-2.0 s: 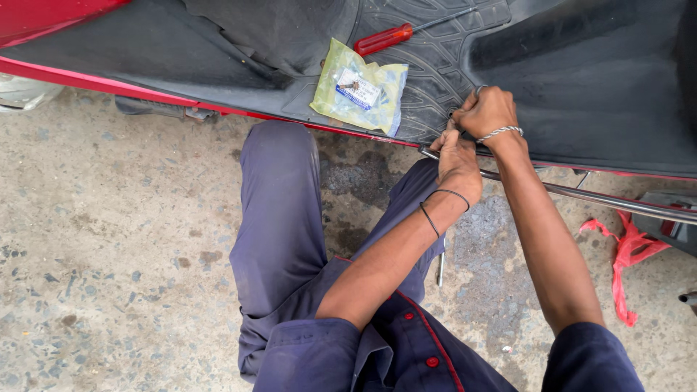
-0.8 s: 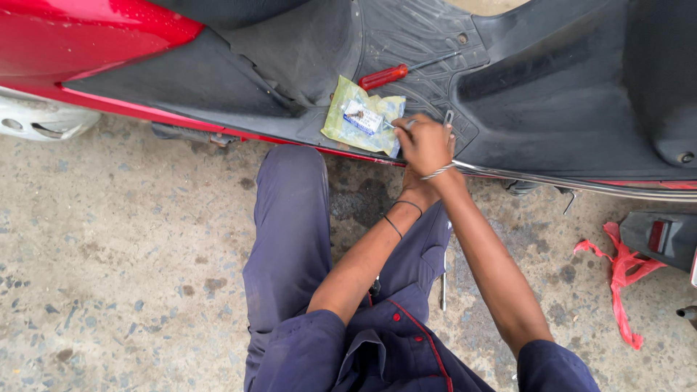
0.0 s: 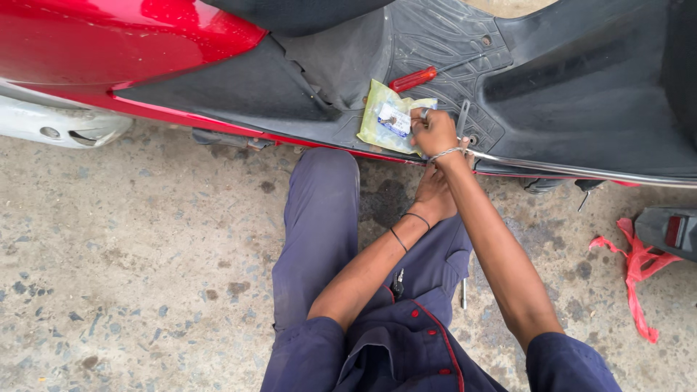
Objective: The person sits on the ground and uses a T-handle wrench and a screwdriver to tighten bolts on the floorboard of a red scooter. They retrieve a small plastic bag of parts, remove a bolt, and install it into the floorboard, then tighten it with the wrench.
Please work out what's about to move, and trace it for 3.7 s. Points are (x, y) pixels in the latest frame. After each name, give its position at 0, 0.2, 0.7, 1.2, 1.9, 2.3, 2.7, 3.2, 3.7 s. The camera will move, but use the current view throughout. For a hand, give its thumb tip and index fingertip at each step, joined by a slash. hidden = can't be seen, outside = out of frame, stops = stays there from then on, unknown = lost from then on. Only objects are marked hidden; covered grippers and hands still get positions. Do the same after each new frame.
chrome scooter guard rail: (583, 171) (574, 168) (565, 164) (583, 182) stops
left hand: (465, 187)/(473, 148) (439, 205)/(447, 168) (401, 171)/(402, 165) outside outside (365, 195)/(347, 195) outside/(619, 384) outside outside
right hand: (408, 116)/(399, 109) (415, 112)/(404, 113) (463, 138)/(459, 132) (465, 240)/(475, 231) (444, 333)/(459, 309) outside outside outside outside

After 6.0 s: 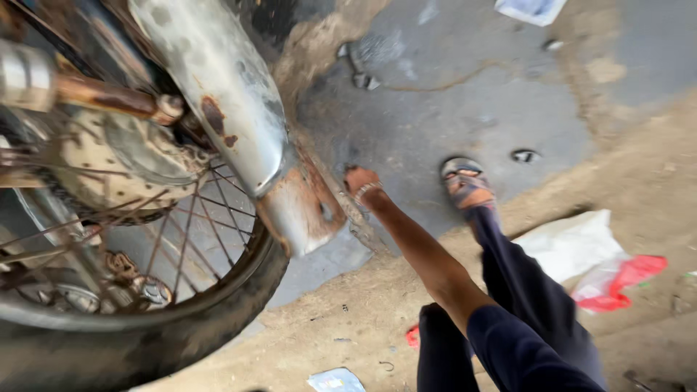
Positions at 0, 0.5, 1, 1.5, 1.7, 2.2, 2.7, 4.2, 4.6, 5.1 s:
left hand: (43, 352)/(31, 337) outside outside outside outside outside outside outside outside outside
right hand: (335, 172)/(340, 163) (639, 364)/(637, 356) outside outside outside outside outside outside outside outside

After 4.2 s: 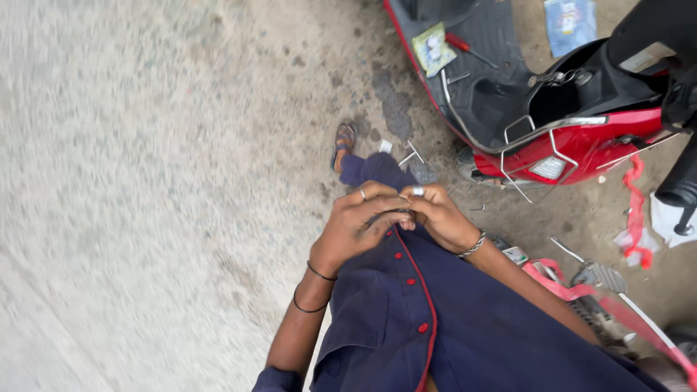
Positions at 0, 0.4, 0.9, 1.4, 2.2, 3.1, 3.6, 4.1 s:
chrome scooter guard rail: (479, 146) (479, 146) (479, 146) (474, 138) (467, 158) stops
small metal bolt: hidden hidden hidden (407, 77) (461, 105) (458, 105) hidden hidden
left hand: (400, 213)/(402, 199) (385, 114)/(389, 109) (384, 105)/(390, 107) (410, 82)/(414, 77) (463, 106)/(468, 106) (460, 105)/(463, 106) stops
right hand: (401, 195)/(395, 207) (363, 165)/(368, 144) (342, 185)/(346, 188) (442, 96)/(456, 94) (433, 116)/(448, 111) stops

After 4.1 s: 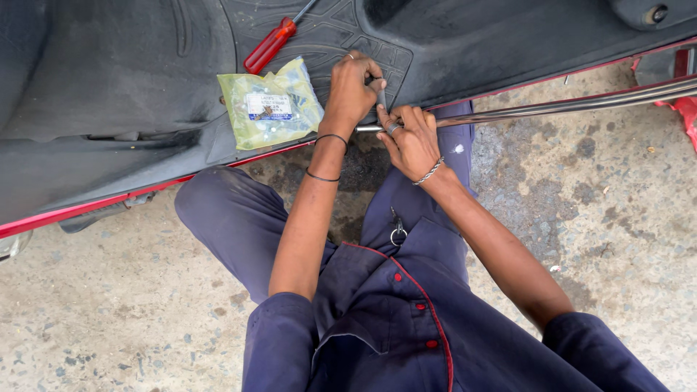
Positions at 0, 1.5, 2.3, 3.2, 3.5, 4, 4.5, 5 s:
chrome scooter guard rail: (544, 108) (534, 112) (515, 112) (534, 105) (529, 105) (506, 110) (505, 109) (523, 108)
steel T-handle wrench: hidden hidden hidden (518, 232) (505, 135) (451, 48) (452, 46) (466, 23)
left hand: (385, 82)/(379, 74) (383, 109)/(374, 107) (385, 113)/(371, 111) (391, 105)/(381, 110) (390, 104)/(375, 106) (392, 104)/(381, 109) (392, 104)/(384, 111) (394, 104)/(390, 113)
right hand: (380, 138)/(378, 110) (400, 133)/(385, 111) (423, 168)/(423, 162) (602, 265)/(563, 198) (647, 137)/(630, 132) outside/(548, 13) outside outside

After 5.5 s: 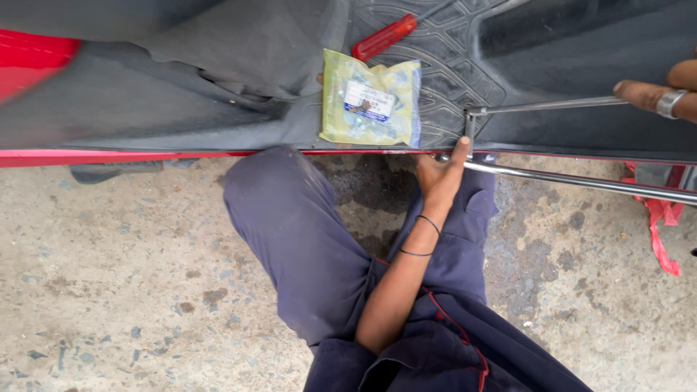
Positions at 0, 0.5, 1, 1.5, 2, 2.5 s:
chrome scooter guard rail: (599, 184) (601, 183) (604, 177) (587, 174) (585, 171) (640, 188)
steel T-handle wrench: (588, 102) (605, 113) (595, 64) (589, 65) (590, 81) (587, 61)
left hand: (467, 139)/(435, 138) (474, 137)/(437, 139) (470, 131)/(436, 136) (464, 132)/(448, 135) (460, 131)/(443, 134) (555, 166)/(527, 103)
right hand: (615, 106)/(603, 88) (628, 125)/(619, 100) outside (692, 22)/(653, 32) (627, 70)/(624, 46) (594, 46)/(606, 39)

